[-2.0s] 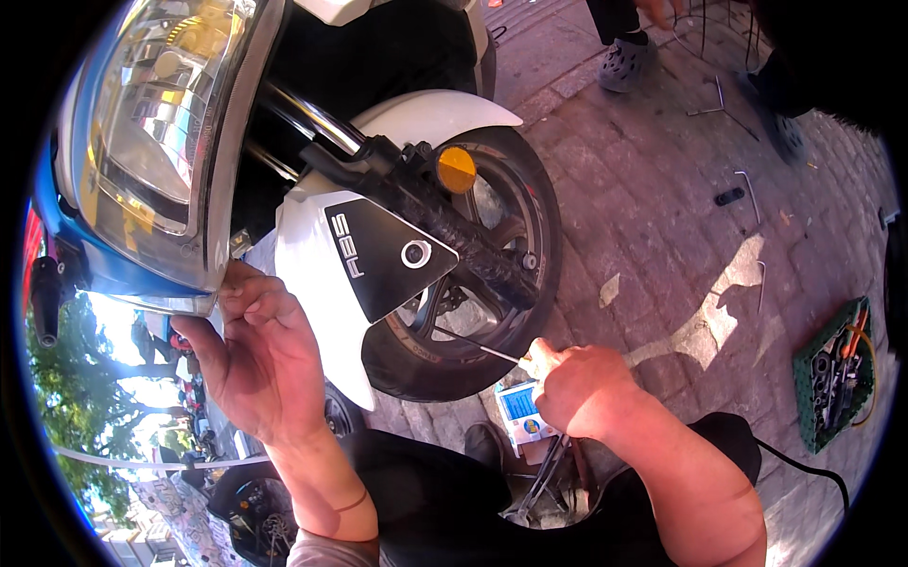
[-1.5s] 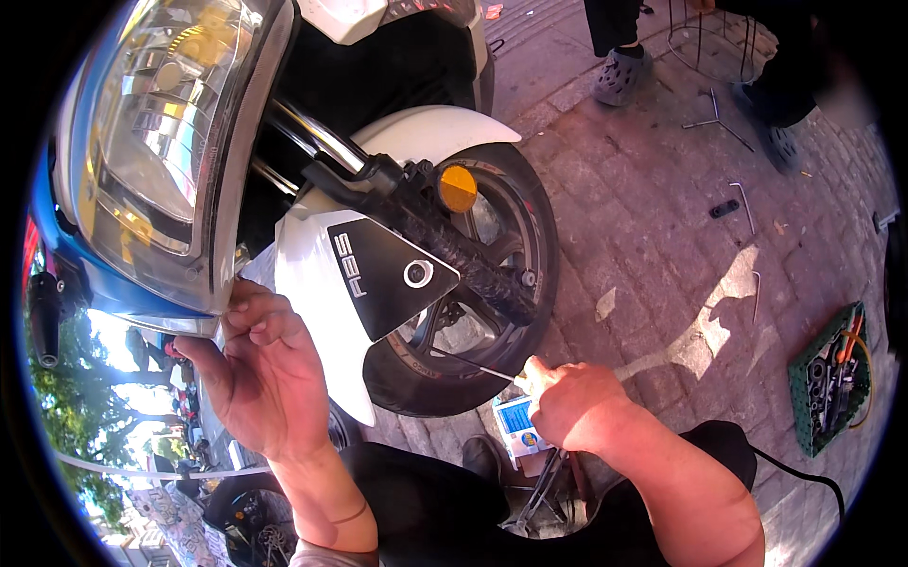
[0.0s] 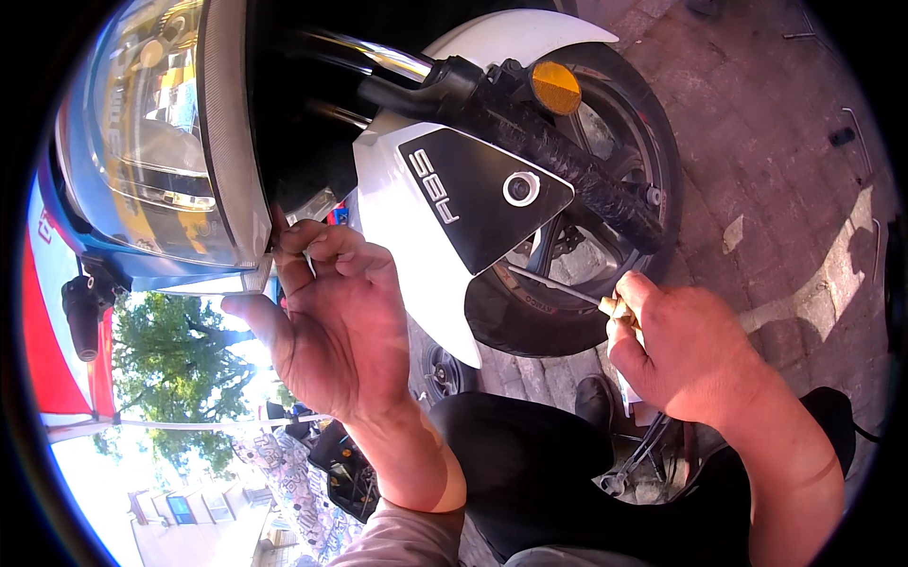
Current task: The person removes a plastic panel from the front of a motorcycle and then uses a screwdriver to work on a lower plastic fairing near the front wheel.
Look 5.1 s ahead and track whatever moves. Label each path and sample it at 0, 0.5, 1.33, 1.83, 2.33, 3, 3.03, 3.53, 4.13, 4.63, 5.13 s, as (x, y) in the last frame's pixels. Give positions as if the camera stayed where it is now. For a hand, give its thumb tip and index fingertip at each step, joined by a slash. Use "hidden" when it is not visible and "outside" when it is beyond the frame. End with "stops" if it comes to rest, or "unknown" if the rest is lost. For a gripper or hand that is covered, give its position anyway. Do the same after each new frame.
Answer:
long screwdriver with worn pale yellow handle: (607, 305) (623, 323) (506, 282) (470, 268) (475, 257) (486, 221) (484, 202) (456, 248) (453, 260) stops
left hand: (221, 308)/(270, 210) (217, 321)/(268, 223) (323, 263)/(337, 224) (284, 260)/(271, 186) (301, 261)/(280, 190) (302, 261)/(322, 195) (301, 263)/(319, 196) (314, 252)/(337, 203) (302, 263)/(326, 220) stops
right hand: (624, 330)/(637, 313) (656, 345)/(655, 328) (535, 320)/(529, 276) (546, 299)/(553, 280) (551, 285)/(554, 265) (559, 257)/(553, 244) (560, 243)/(552, 236) (544, 290)/(533, 267) (532, 283)/(518, 260) (526, 282)/(514, 262) (532, 276)/(517, 261)

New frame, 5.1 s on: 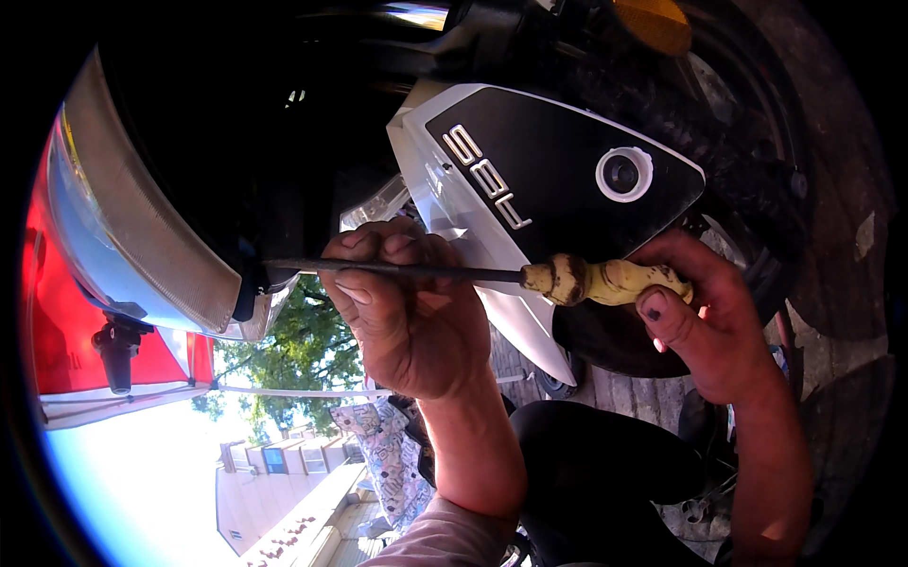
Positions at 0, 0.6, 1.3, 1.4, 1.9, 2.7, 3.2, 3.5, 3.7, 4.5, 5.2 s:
long screwdriver with worn pale yellow handle: (526, 276) (528, 285) (527, 280) (524, 281) (527, 268) (521, 283) (524, 271) (518, 283) (514, 288) (524, 327) (640, 296)
left hand: (325, 291)/(340, 242) (331, 289)/(345, 242) (329, 297)/(341, 247) (339, 302)/(344, 245) (320, 290)/(337, 240) (325, 294)/(343, 249) (315, 295)/(340, 244) (315, 304)/(338, 251) (316, 304)/(336, 254) (344, 296)/(347, 251) (471, 319)/(441, 232)
right hand: (640, 299)/(624, 271) (632, 308)/(621, 276) (638, 306)/(625, 274) (636, 308)/(623, 273) (678, 260)/(644, 243) (648, 294)/(634, 256) (668, 237)/(639, 274) (670, 263)/(647, 271) (663, 269)/(642, 270) (647, 361)/(638, 304) (697, 356)/(681, 316)

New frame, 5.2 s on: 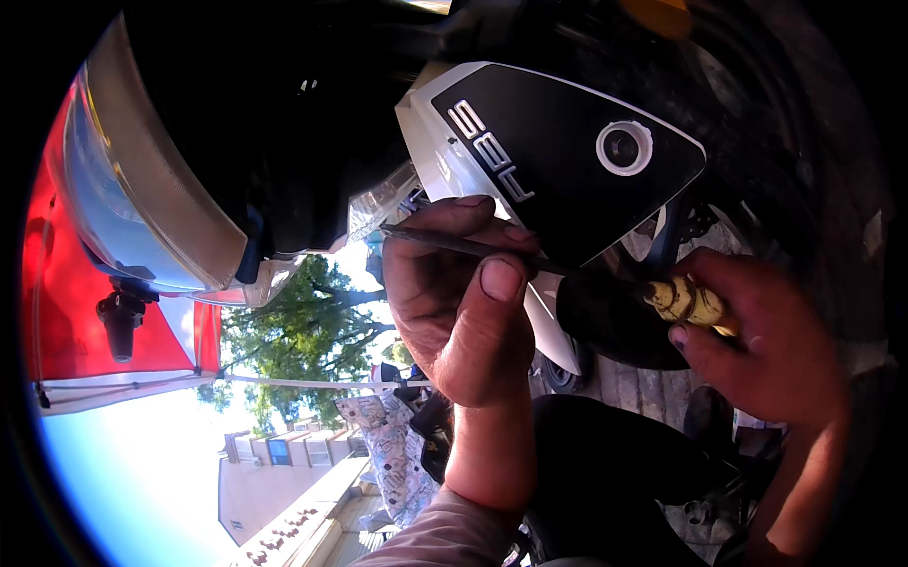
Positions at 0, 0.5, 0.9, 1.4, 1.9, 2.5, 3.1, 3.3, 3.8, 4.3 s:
long screwdriver with worn pale yellow handle: (647, 291) (752, 309) (790, 394) (844, 349) hidden hidden hidden hidden hidden hidden
left hand: (472, 285)/(444, 201) (337, 265)/(328, 218) (310, 271)/(276, 221) (246, 275)/(285, 151) (185, 268)/(170, 192) (429, 219)/(482, 98) (450, 276)/(518, 129) (405, 309)/(439, 222) (503, 327)/(517, 303) (606, 324)/(642, 321)
right hand: (699, 340)/(683, 299) (788, 326)/(769, 291) (853, 368)/(858, 362) (872, 322)/(874, 314) unknown

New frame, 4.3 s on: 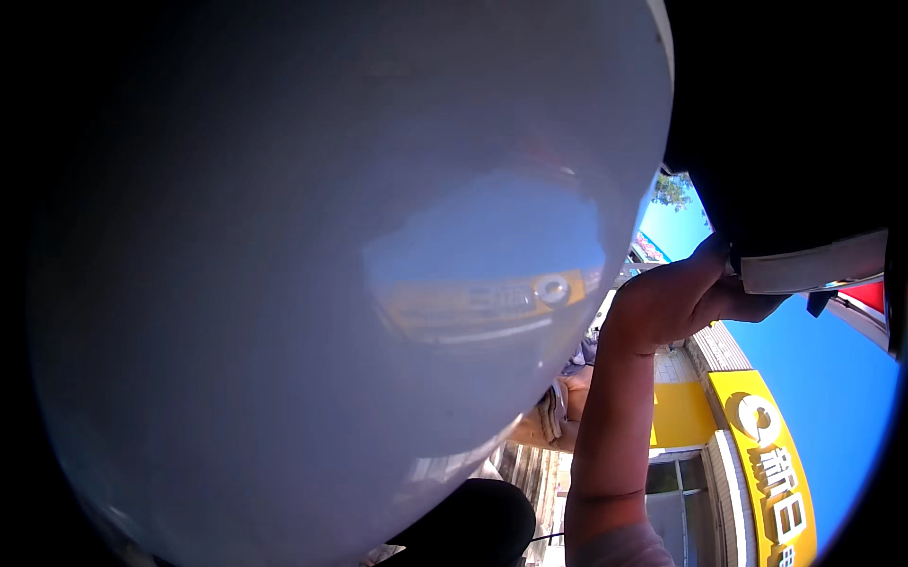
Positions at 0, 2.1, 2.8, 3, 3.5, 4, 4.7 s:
left hand: (569, 287)/(563, 285) (156, 503)/(164, 502) (153, 497)/(159, 494) (152, 512)/(156, 507) unknown

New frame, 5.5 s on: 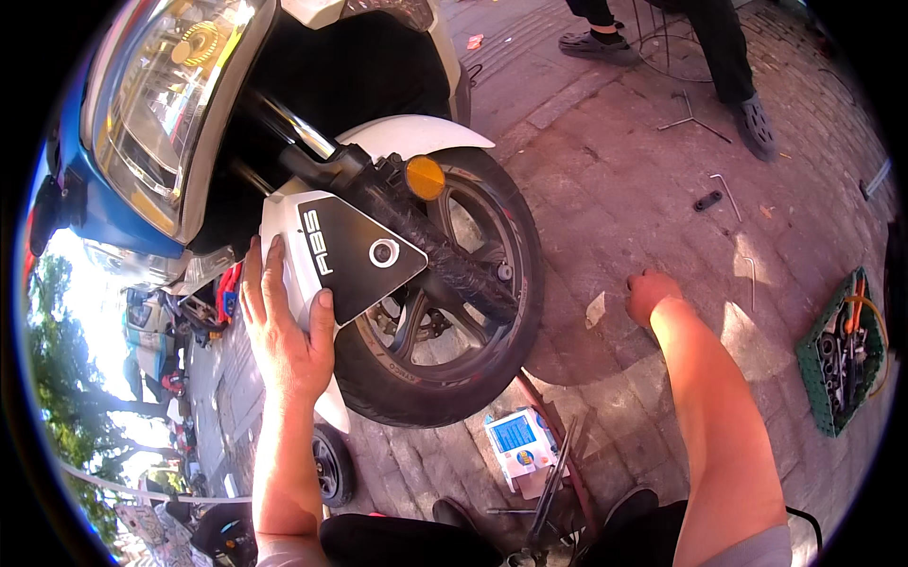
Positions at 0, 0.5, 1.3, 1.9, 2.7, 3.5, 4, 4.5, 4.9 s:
left hand: (327, 292)/(278, 241) (361, 346)/(305, 289) (356, 353)/(301, 295) unknown
right hand: (637, 302)/(637, 291) (639, 309)/(639, 287) (631, 315)/(637, 281) (632, 312)/(637, 282) (701, 288)/(712, 262) (709, 298)/(721, 266) (715, 292)/(724, 262) stops

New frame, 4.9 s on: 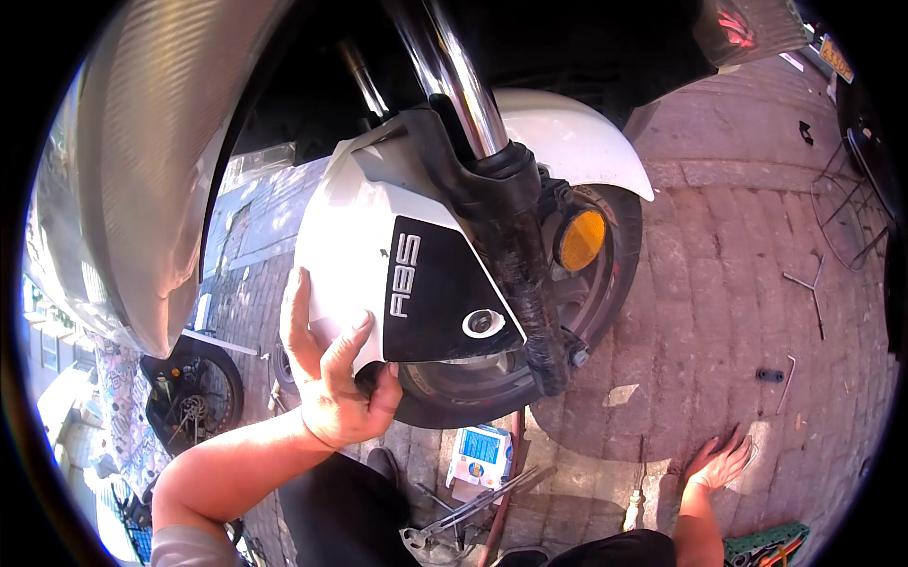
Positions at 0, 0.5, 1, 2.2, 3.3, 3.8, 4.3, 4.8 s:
left hand: (379, 362)/(366, 314) (367, 361)/(347, 315) (359, 367)/(331, 320) (380, 369)/(354, 312) (400, 525)/(396, 501) (367, 552)/(392, 534) (384, 562)/(410, 549) outside
right hand: (721, 441)/(744, 427) (711, 444)/(740, 429) (700, 445)/(733, 432) (714, 439)/(740, 425) (612, 433)/(626, 415) (375, 482)/(400, 476) (449, 542)/(463, 534) outside

